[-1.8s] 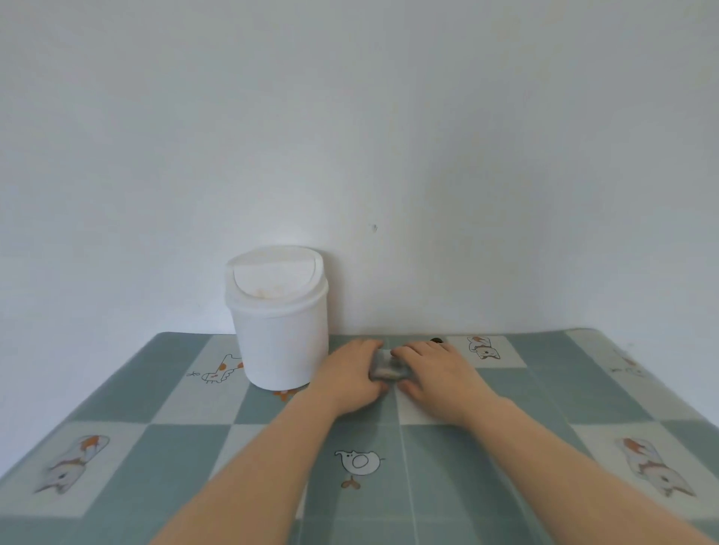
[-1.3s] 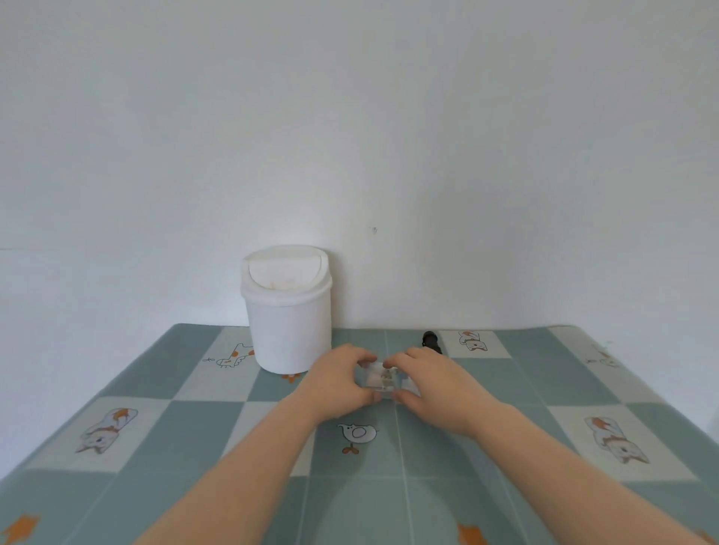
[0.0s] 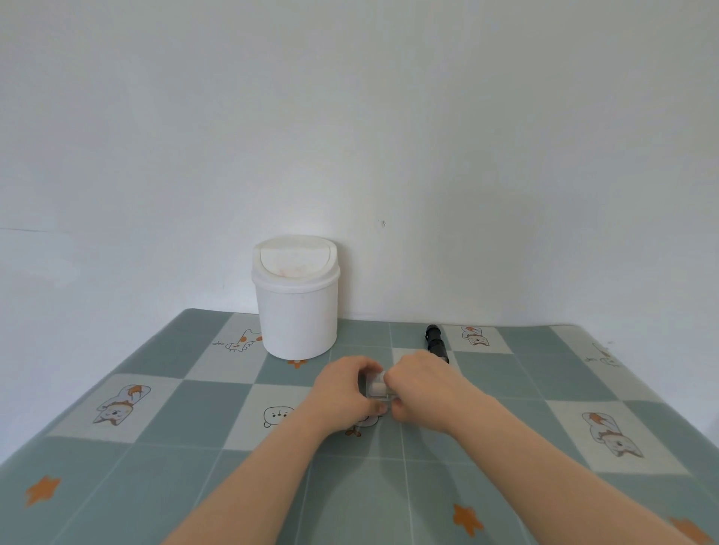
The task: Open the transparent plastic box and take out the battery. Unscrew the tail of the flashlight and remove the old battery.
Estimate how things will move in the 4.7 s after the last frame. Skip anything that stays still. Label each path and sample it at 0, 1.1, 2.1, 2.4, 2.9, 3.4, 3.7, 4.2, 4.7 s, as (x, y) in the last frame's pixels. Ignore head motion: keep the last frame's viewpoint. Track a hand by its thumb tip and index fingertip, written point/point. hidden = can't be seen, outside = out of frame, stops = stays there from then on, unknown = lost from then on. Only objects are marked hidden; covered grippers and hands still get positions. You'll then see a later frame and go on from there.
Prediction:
transparent plastic box: (377, 385) (395, 379) (394, 343) hidden hidden hidden hidden hidden (385, 340)
black flashlight: (436, 344) hidden (435, 338) (410, 335) (398, 336) (417, 341) (420, 354) (417, 345) (395, 361)
black tail cap with orange button: hidden hidden hidden hidden (417, 320) (437, 334) (441, 335) (451, 340) (427, 347)
yellow and blue battery: hidden (398, 386) hidden hidden hidden hidden hidden hidden (388, 343)
left hand: (385, 404)/(381, 365) (385, 402)/(383, 360) (393, 345)/(398, 346) (423, 333)/(424, 338) (408, 340)/(403, 331) (423, 337)/(415, 331) (423, 335)/(428, 355) (414, 348)/(407, 345) (381, 350)/(390, 370)
right hand: (395, 391)/(399, 380) (427, 337)/(414, 331) (454, 333)/(453, 338) (437, 339)/(425, 347) (424, 311)/(420, 320) (434, 314)/(443, 334) (436, 316)/(448, 334) (446, 323)/(453, 339) (421, 328)/(425, 350)

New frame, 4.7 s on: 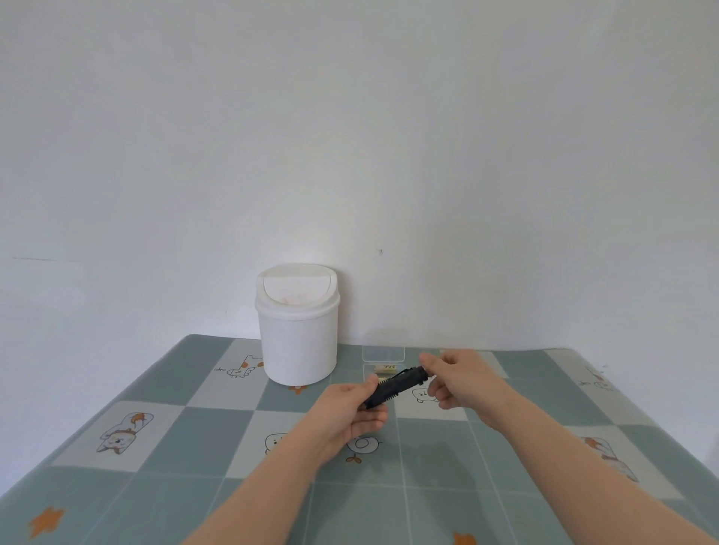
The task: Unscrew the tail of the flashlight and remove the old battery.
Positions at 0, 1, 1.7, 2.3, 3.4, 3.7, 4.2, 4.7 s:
black flashlight: (394, 387) (388, 393) stops
black tail cap with orange button: (425, 373) (418, 381) (421, 385) (423, 387) stops
right hand: (419, 354)/(423, 375) (412, 371)/(420, 396) (412, 370)/(424, 403) (413, 368)/(428, 408) (417, 377)/(424, 404) (417, 381)/(419, 392) (417, 386)/(416, 391) (423, 404)/(414, 388)

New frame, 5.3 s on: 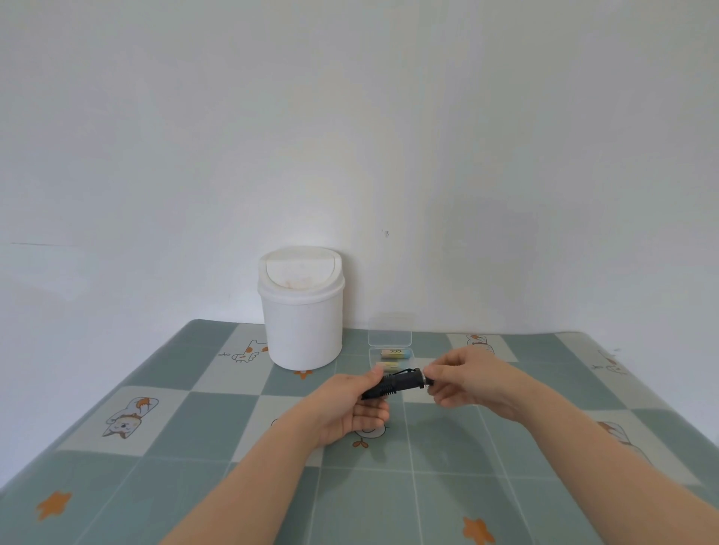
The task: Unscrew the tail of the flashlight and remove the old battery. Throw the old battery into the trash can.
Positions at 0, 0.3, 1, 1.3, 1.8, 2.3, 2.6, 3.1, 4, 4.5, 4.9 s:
black flashlight: (392, 384) (389, 378) (386, 376) (388, 377) (395, 373) (393, 381) (394, 372) (380, 391) (381, 399) stops
black tail cap with orange button: (427, 378) (437, 363) (453, 372) stops
red battery: hidden hidden hidden hidden hidden hidden hidden (432, 374) (424, 364) (396, 332) (341, 289)
white swing-lid trash can: (302, 309) (302, 309) (302, 309) (302, 309) (302, 309) (302, 309) (302, 309) (302, 309) (308, 305) (306, 342) (305, 342)
left hand: (387, 367)/(392, 394) (382, 364)/(389, 395) (378, 364)/(386, 390) (382, 364)/(388, 388) (394, 370)/(387, 362) (386, 397)/(388, 373) (386, 381)/(394, 359) (376, 405)/(372, 383) (310, 297)/(310, 279) (319, 335)/(314, 317) (305, 291)/(289, 247)
right hand: (423, 372)/(422, 379) (436, 381)/(436, 360) (446, 378)/(455, 370) (431, 370)/(425, 377) (425, 382)/(418, 383) (424, 377)/(421, 380) (422, 379)/(419, 380) (442, 371)/(442, 369) (435, 363)/(436, 359) (410, 332)/(408, 325) (357, 281)/(354, 271)

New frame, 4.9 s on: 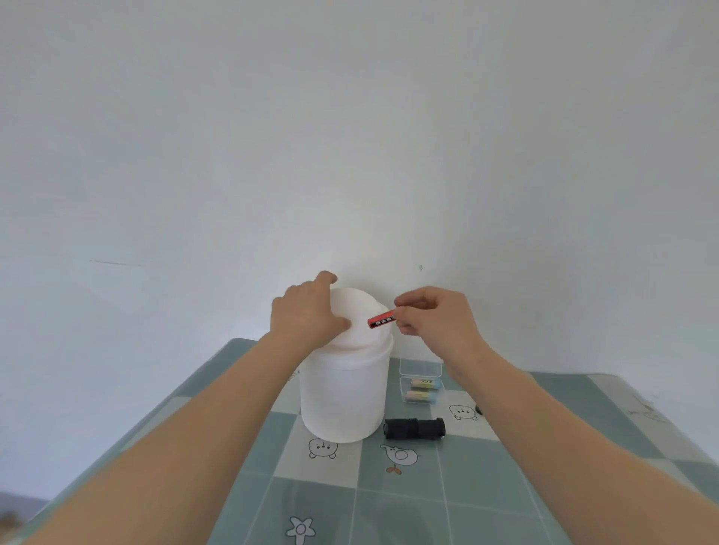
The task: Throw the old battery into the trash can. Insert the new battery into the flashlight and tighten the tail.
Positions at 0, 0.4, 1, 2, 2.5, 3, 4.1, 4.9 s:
black flashlight: (413, 428) (413, 428) (413, 428) (413, 428) (424, 425) (407, 387) (408, 396) (408, 396)
red battery: (383, 319) (356, 341) hidden hidden hidden hidden hidden hidden
white swing-lid trash can: (345, 366) (342, 368) (343, 368) (337, 336) stops
yellow and blue battery: (420, 396) (420, 396) (420, 396) (420, 396) (420, 396) (420, 396) (433, 403) (417, 365)
left hand: (348, 319)/(334, 278) (341, 324)/(336, 280) (348, 299)/(348, 301) (343, 344)/(349, 283) (435, 436)/(428, 407) (418, 397)/(413, 382) (417, 409)/(415, 387) (417, 409)/(411, 394)
right hand: (398, 313)/(395, 304) (364, 334)/(350, 327) (404, 329)/(397, 338) (463, 391)/(454, 398) (454, 393)/(445, 396) (453, 396)/(430, 372) (440, 396)/(440, 388) (423, 365)/(414, 354)

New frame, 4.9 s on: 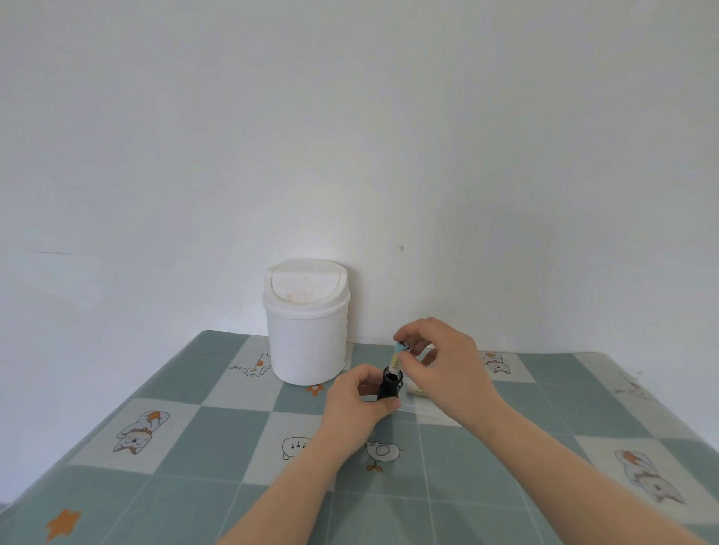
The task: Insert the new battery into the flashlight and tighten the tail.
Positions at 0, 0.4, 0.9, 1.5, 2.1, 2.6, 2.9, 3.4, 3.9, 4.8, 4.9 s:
black flashlight: (389, 388) (388, 388) (388, 386) (404, 396) stops
black tail cap with orange button: hidden hidden hidden (468, 393) (468, 396) (434, 394) (429, 368) (410, 358) (409, 367) stops
left hand: (399, 400)/(393, 384) (400, 399)/(395, 384) (398, 397)/(394, 382) (415, 402)/(409, 381) (413, 419)/(409, 395) (415, 420)/(412, 397) (414, 419)/(411, 397) (413, 418)/(411, 397) (414, 415)/(417, 395) stops
right hand: (404, 355)/(393, 344) (397, 365)/(386, 356) (397, 365)/(389, 365) (470, 396)/(468, 375) (466, 395)/(470, 394) (434, 394)/(433, 392) (427, 382)/(427, 369) (413, 359)/(394, 351) (411, 362)/(393, 356) (416, 362)/(396, 363) (417, 361)/(396, 363)

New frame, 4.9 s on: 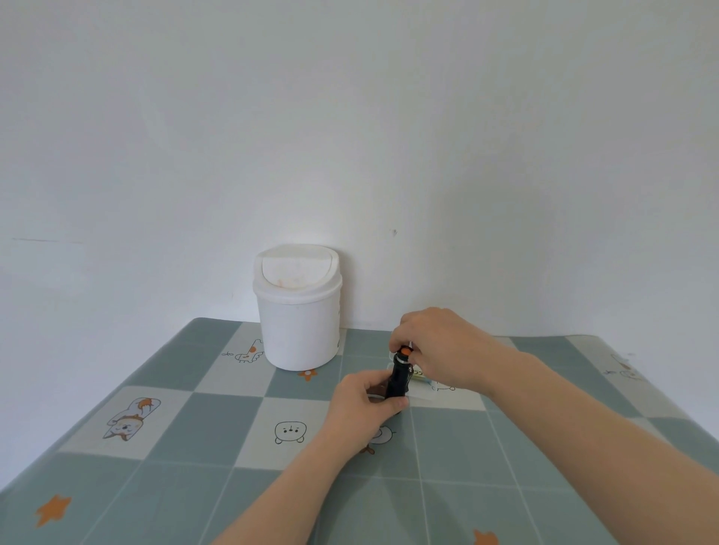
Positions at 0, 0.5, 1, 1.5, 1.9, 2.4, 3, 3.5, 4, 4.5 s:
black flashlight: (398, 381) (396, 381) (397, 381) (398, 382) (398, 382) (400, 383) (403, 381) (389, 376) (390, 376) (399, 356)
black tail cap with orange button: (404, 353) (402, 348) (404, 353) (404, 355) (406, 356) (409, 357) (411, 357) (410, 361) (414, 355) (421, 339)
left hand: (408, 396)/(413, 378) (409, 396)/(412, 378) (408, 398)/(413, 380) (407, 399)/(415, 381) (407, 399)/(415, 380) (409, 399)/(417, 379) (408, 397)/(416, 380) (397, 389)/(405, 366) (398, 388)/(404, 367) (398, 366)/(400, 356)
right hand: (409, 344)/(388, 347) (407, 351)/(392, 342) (408, 347)/(389, 347) (407, 347)/(392, 349) (407, 349)/(393, 351) (402, 356)/(411, 349) (387, 329)/(437, 356) (402, 346)/(432, 359) (412, 357)/(418, 359) (425, 348)/(419, 344)

